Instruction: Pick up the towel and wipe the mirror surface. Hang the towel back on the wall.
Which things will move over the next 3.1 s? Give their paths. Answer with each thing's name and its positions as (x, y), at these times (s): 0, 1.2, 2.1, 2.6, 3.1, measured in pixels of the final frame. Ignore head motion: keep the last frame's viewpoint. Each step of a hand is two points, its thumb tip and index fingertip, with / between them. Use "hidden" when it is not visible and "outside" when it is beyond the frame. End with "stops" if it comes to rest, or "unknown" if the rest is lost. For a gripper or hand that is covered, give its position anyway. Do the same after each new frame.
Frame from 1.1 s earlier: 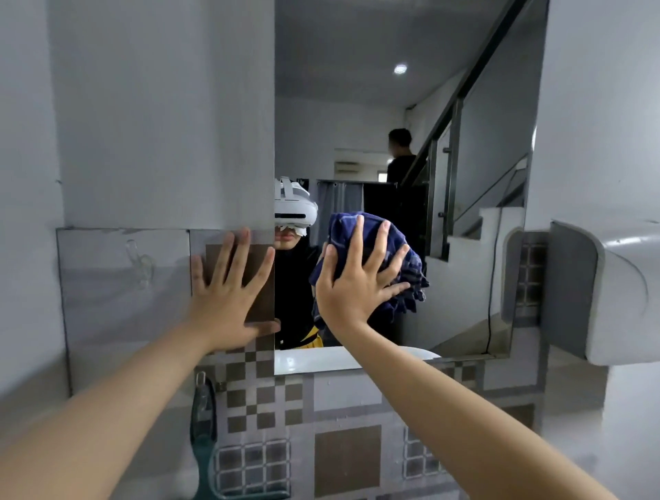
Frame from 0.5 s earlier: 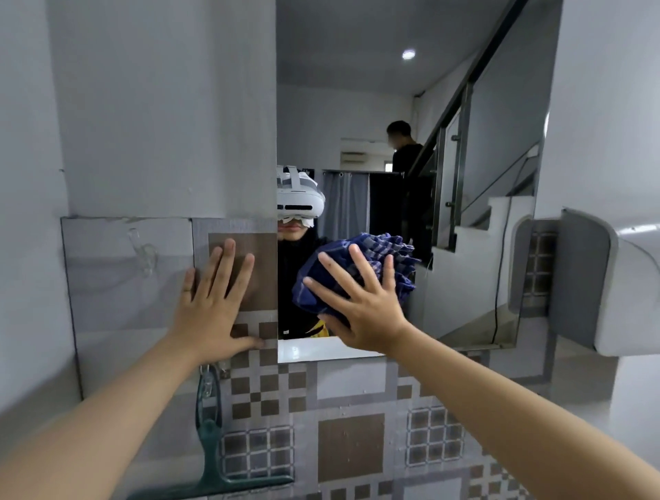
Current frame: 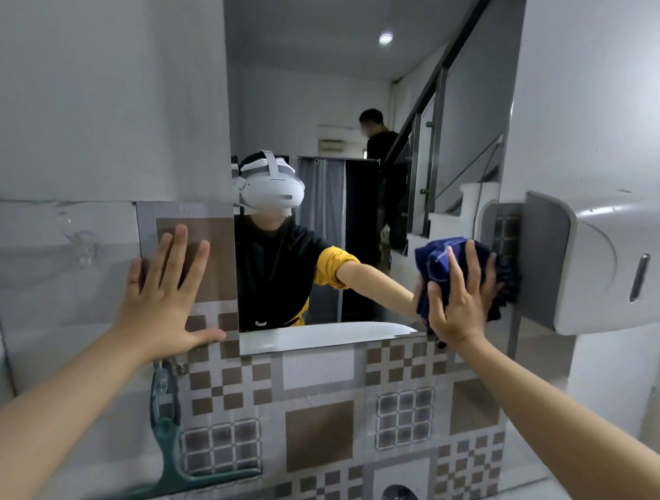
blue plaid towel: (461, 276) (223, 358) (76, 347) (84, 288) (81, 285)
left hand: (232, 337)/(204, 239) (176, 314)/(185, 307) (47, 287)/(58, 271) outside/(26, 210) (38, 228)/(56, 221)
right hand: (434, 280)/(449, 249) (211, 326)/(213, 319) (134, 287)/(109, 278) (101, 233)/(81, 207) (71, 230)/(99, 229)

